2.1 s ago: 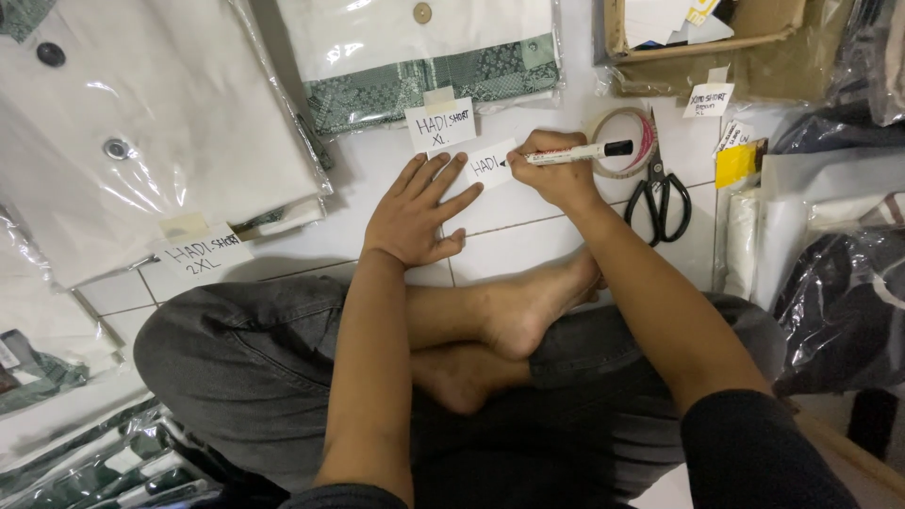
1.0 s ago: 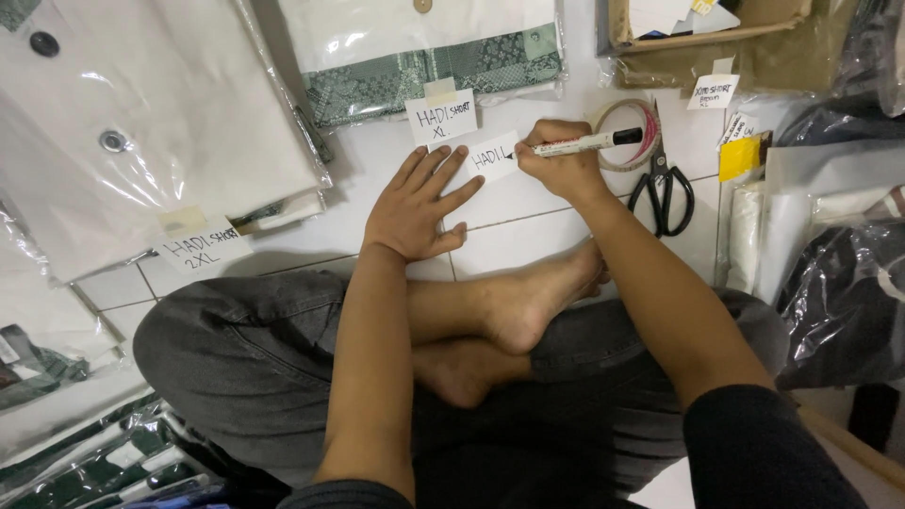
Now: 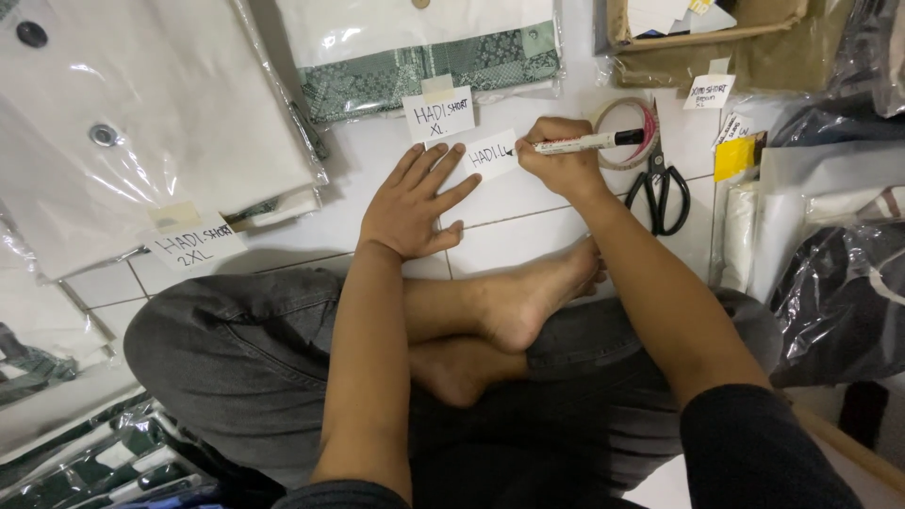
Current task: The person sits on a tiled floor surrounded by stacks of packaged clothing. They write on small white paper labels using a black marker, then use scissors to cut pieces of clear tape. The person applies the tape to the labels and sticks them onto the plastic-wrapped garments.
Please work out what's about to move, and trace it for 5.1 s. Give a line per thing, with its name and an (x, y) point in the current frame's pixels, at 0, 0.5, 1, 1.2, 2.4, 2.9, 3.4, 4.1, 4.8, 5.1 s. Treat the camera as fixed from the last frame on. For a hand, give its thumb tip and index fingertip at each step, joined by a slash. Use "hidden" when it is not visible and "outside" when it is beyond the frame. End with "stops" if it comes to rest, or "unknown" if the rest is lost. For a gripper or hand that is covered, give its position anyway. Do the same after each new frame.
black marker cap: (629, 137) (636, 130) (634, 130) (645, 127) (645, 133) stops

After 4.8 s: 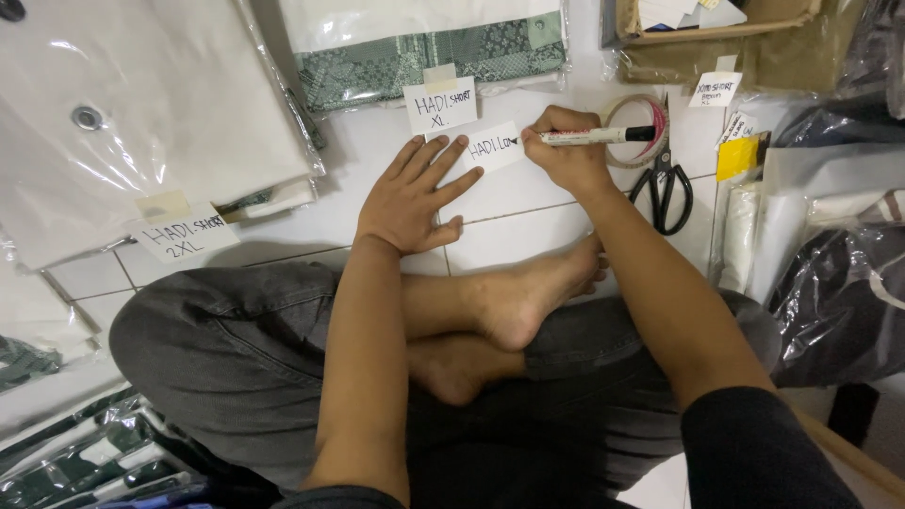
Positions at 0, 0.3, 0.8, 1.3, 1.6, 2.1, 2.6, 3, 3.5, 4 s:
white-barrelled black marker: (584, 137) (586, 136) (586, 127) (583, 130) (585, 133) (588, 133) (585, 133) (586, 128) (599, 122) (602, 122)
black marker cap: (641, 133) (641, 131) (643, 121) (640, 128) (642, 130) (645, 127) (641, 129) (643, 124) (662, 115) (667, 118)
right hand: (528, 136)/(542, 148) (532, 138)/(542, 146) (528, 125)/(545, 143) (527, 127)/(541, 142) (529, 134)/(545, 146) (534, 130)/(548, 146) (529, 130)/(543, 145) (527, 125)/(541, 140) (540, 121)/(548, 137) (544, 119)/(548, 130)

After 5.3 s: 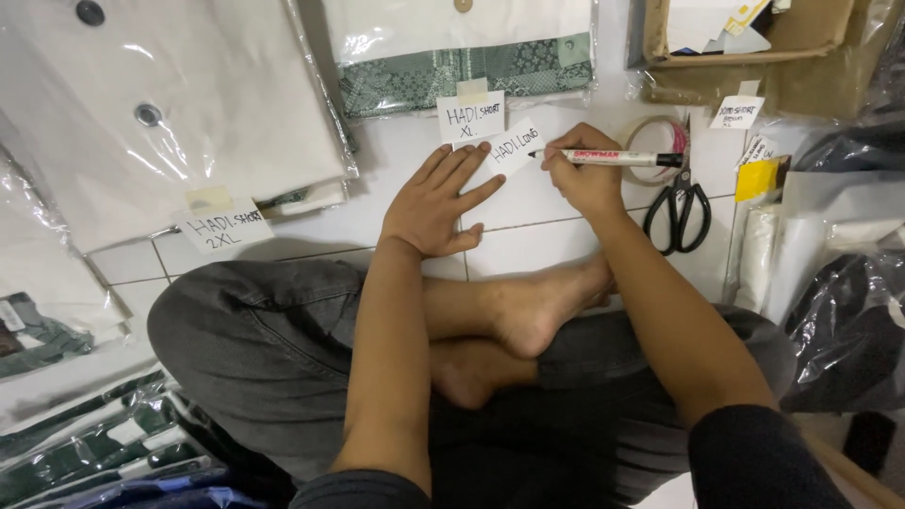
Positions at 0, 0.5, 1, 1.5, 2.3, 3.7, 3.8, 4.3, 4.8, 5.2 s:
white-barrelled black marker: (607, 157) (592, 173) (588, 166) (580, 164) (582, 168) (603, 164) (606, 165) (595, 158) stops
black marker cap: (669, 160) (648, 180) (647, 167) (637, 165) (637, 170) (663, 167) (665, 173) (650, 160) stops
right hand: (552, 155)/(552, 153) (541, 164)/(543, 162) (535, 160)/(541, 165) (525, 161)/(534, 166) (525, 163)/(540, 173) (550, 157)/(559, 170) (551, 155)/(561, 165) (541, 148)/(553, 163) (539, 158)/(553, 167) (538, 156)/(551, 167)

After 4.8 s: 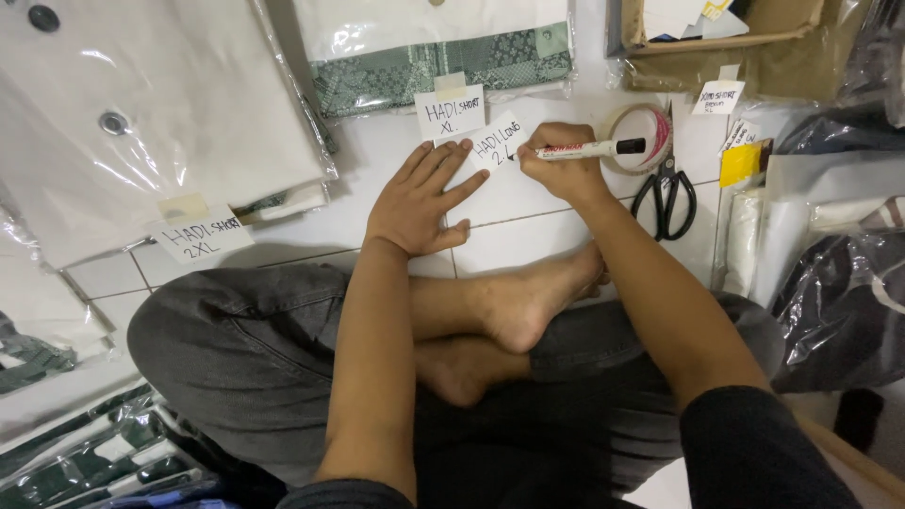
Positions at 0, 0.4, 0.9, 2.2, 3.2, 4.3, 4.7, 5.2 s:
white-barrelled black marker: (577, 150) (575, 146) (582, 149) (621, 137) (600, 286) (696, 402) (687, 434) (696, 457)
black marker cap: (631, 146) (630, 143) (638, 145) (683, 127) (553, 282) (518, 284) (500, 285) (540, 330)
left hand: (469, 222)/(489, 171) (469, 221)/(488, 169) (470, 223)/(488, 171) (471, 228)/(490, 178) (490, 271)/(491, 229) (508, 328)/(523, 323) (516, 312)/(531, 304) (583, 377)/(578, 348)
right hand: (520, 150)/(534, 158) (519, 148)/(532, 158) (527, 148)/(538, 156) (570, 137)/(575, 148) (599, 282)/(643, 259) (683, 389)/(676, 376) (661, 429)/(671, 398) (662, 454)/(664, 432)

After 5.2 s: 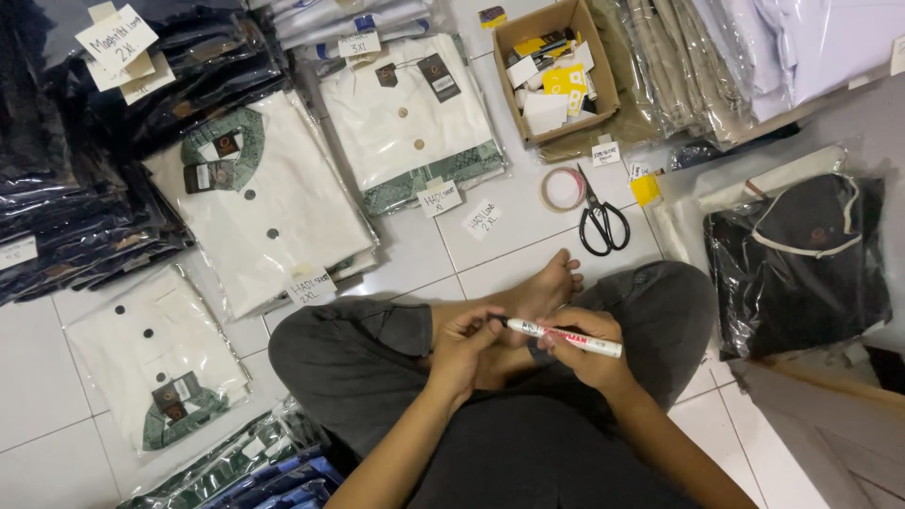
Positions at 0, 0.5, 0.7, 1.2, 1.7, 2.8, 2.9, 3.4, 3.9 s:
white-barrelled black marker: (563, 336) (557, 357) (543, 321) (539, 245) (536, 187) stops
black marker cap: (499, 321) (491, 328) (490, 309) (513, 207) stops
roll of tape: (563, 188) (563, 188) (563, 188) (559, 185) (503, 300) (506, 354) (506, 354) (494, 359) (496, 348)
black scissors: (597, 211) (597, 211) (597, 211) (597, 211) (597, 211) (597, 211) (597, 211) (597, 211) (577, 201)
left hand: (504, 318)/(503, 307) (503, 341)/(501, 324) (501, 317)/(499, 301) (459, 320)/(467, 318) (474, 323)/(451, 299) (484, 343)/(480, 334) (483, 341)/(477, 335) (498, 359)/(486, 325) (486, 328)/(485, 309)
right hand: (540, 336)/(541, 327) (542, 358)/(533, 342) (540, 318)/(528, 310) (556, 216)/(561, 190) (524, 316)/(507, 299) (511, 378)/(506, 363) (515, 373)/(504, 359) (501, 365)/(502, 349) (577, 222)/(593, 191)

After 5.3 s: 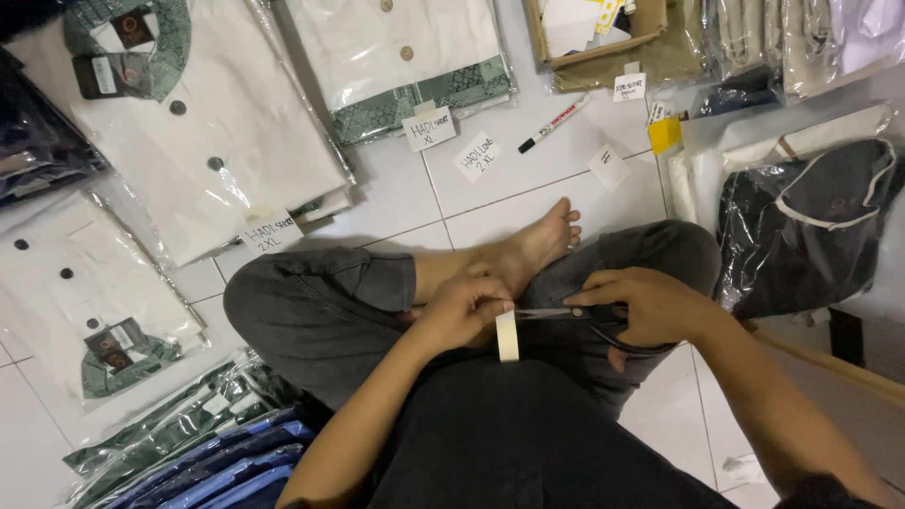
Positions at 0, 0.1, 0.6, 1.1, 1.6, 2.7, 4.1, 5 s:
white paper label reading HADI LONG 2XL: (478, 156) (478, 156) (478, 156) (478, 156) (478, 156) (478, 156) (481, 180) (482, 196)
roll of tape: (506, 338) (506, 341) (511, 346) (510, 345) (510, 323) (558, 180) (594, 182) (594, 182)
black scissors: (580, 312) (576, 315) (572, 319) (575, 318) (631, 180) (621, 170) stops
small piece of tape: hidden hidden hidden (511, 313) (518, 268) (440, 207) (523, 204) (480, 183)
left hand: (509, 304)/(508, 309) (509, 304)/(507, 311) (513, 308)/(513, 310) (512, 301)/(509, 301) (511, 352)/(507, 272) (452, 234)/(432, 205) (489, 244)/(477, 207) (485, 251)/(478, 217)
right hand: (610, 380)/(575, 302) (601, 380)/(563, 307) (598, 378)/(560, 315) (588, 346)/(566, 307) (630, 205)/(642, 173) (550, 196)/(551, 187) (519, 210)/(524, 208) (482, 186)/(489, 181)

